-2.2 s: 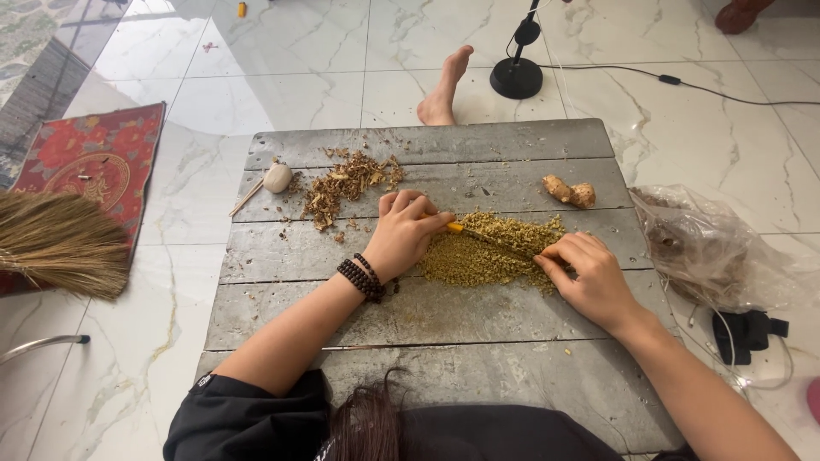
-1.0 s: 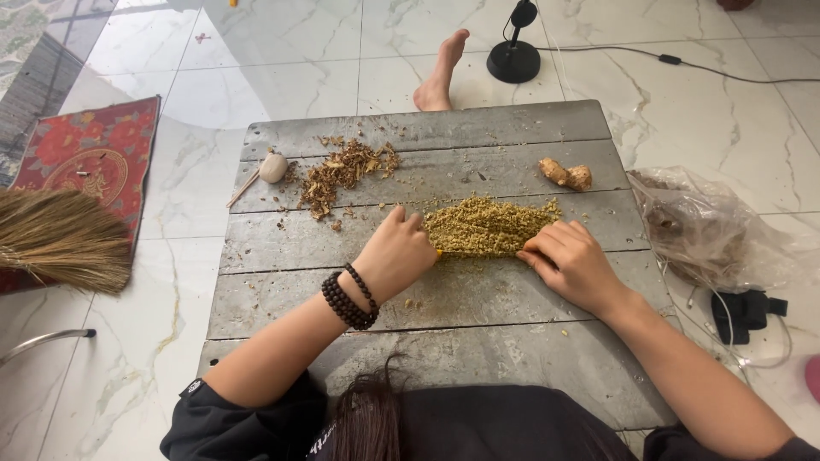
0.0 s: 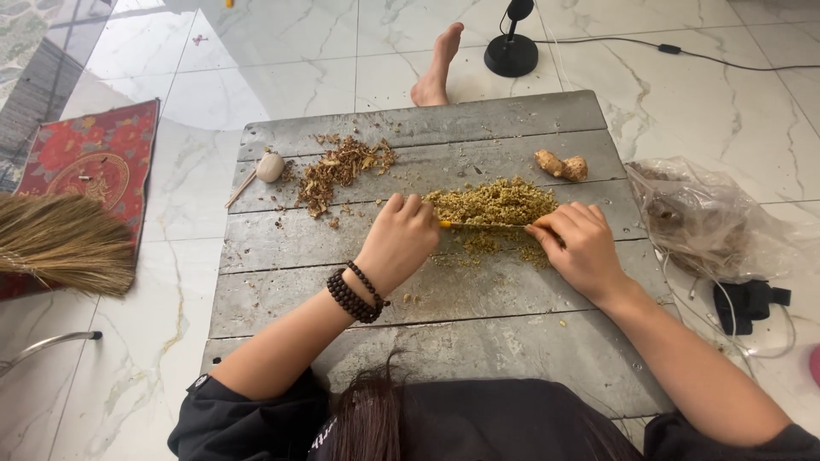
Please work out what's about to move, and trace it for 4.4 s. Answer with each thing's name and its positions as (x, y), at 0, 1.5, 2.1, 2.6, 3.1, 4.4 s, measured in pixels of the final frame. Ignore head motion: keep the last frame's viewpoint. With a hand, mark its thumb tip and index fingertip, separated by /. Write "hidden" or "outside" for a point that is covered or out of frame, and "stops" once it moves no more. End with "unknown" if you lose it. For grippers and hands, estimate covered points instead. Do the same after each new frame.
left hand: (420, 221)/(424, 218) (429, 218)/(425, 219) (434, 203)/(439, 207) (439, 204)/(437, 206) (436, 217)/(444, 218) (443, 205)/(445, 205)

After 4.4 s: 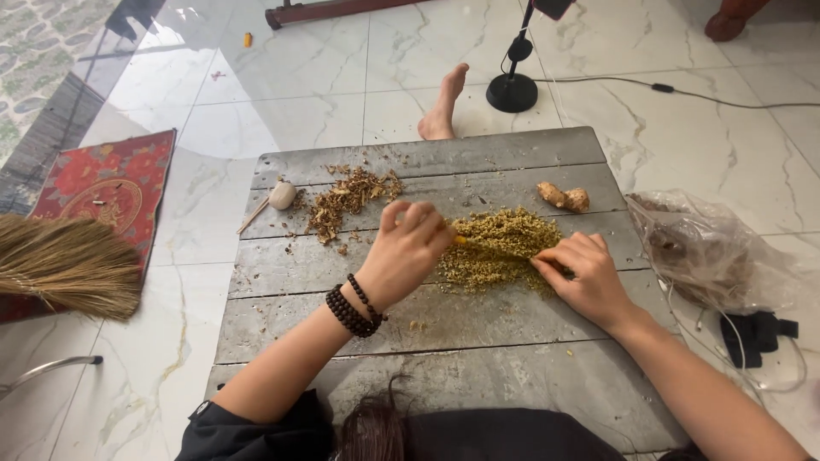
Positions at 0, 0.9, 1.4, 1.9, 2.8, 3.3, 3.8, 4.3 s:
yellow-handled knife: (477, 246) (472, 250) (470, 253) (476, 247) (469, 251) (476, 251) (493, 297) (478, 251)
left hand: (445, 234)/(447, 234) (436, 246)/(441, 245) (436, 254)/(435, 255) (447, 243)/(442, 239) (434, 256)/(434, 250) (442, 253)/(453, 249) (459, 299)/(466, 296) (443, 248)/(447, 247)
right hand: (536, 261)/(539, 259) (535, 255)/(538, 254) (535, 256)/(539, 255) (534, 264)/(537, 261) (543, 264)/(537, 255) (546, 261)/(543, 251) (563, 296)/(563, 288) (540, 259)/(542, 255)

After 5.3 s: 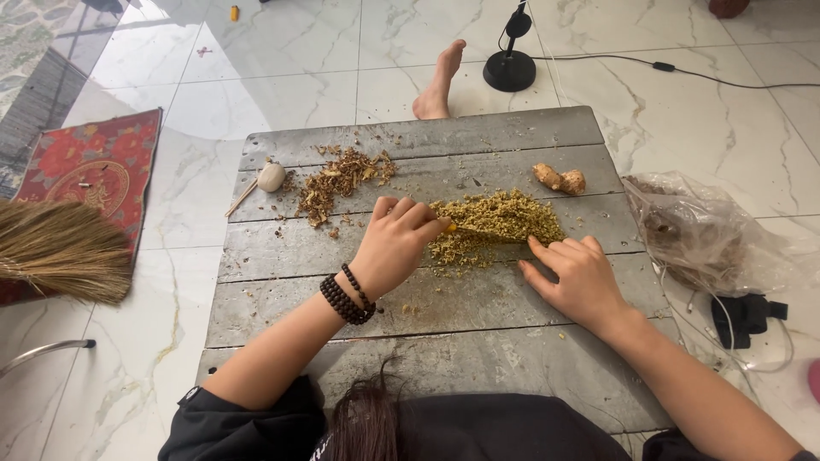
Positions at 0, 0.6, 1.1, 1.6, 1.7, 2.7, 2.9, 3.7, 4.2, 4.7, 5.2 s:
left hand: (438, 227)/(444, 227) (432, 216)/(440, 214) (426, 212)/(443, 211) (424, 209)/(436, 208) (419, 216)/(429, 216) (428, 223)/(438, 219) (428, 223)/(438, 219) (429, 224)/(443, 222) (425, 223)/(441, 221) (427, 223)/(446, 219) (429, 223)/(446, 217)

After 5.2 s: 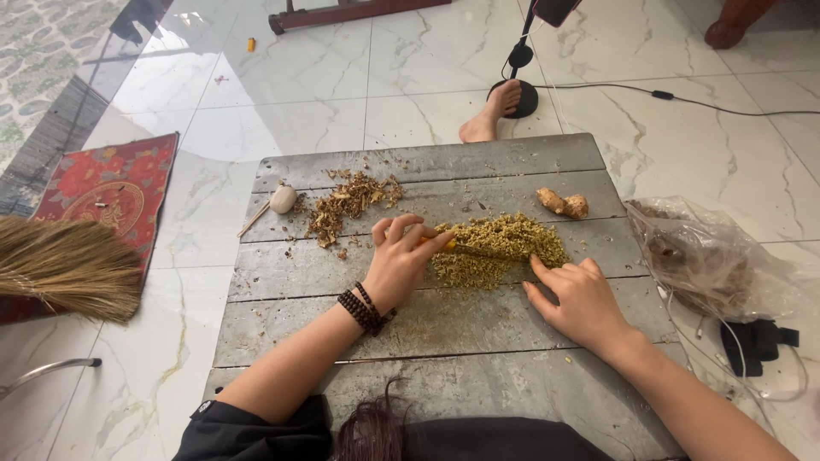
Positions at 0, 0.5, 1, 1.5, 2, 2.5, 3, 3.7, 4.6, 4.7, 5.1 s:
yellow-handled knife: (469, 250) (468, 251) (467, 250) (464, 251) (465, 249) (463, 250) (465, 252) (468, 254) (469, 267) (472, 272) (466, 260)
left hand: (433, 242)/(450, 236) (435, 245)/(446, 242) (436, 246)/(446, 242) (433, 245)/(442, 244) (433, 238)/(444, 239) (431, 246)/(436, 248) (429, 249)/(432, 254) (434, 249)/(438, 248) (435, 279)/(438, 277) (437, 291)/(441, 287) (433, 267)/(437, 266)

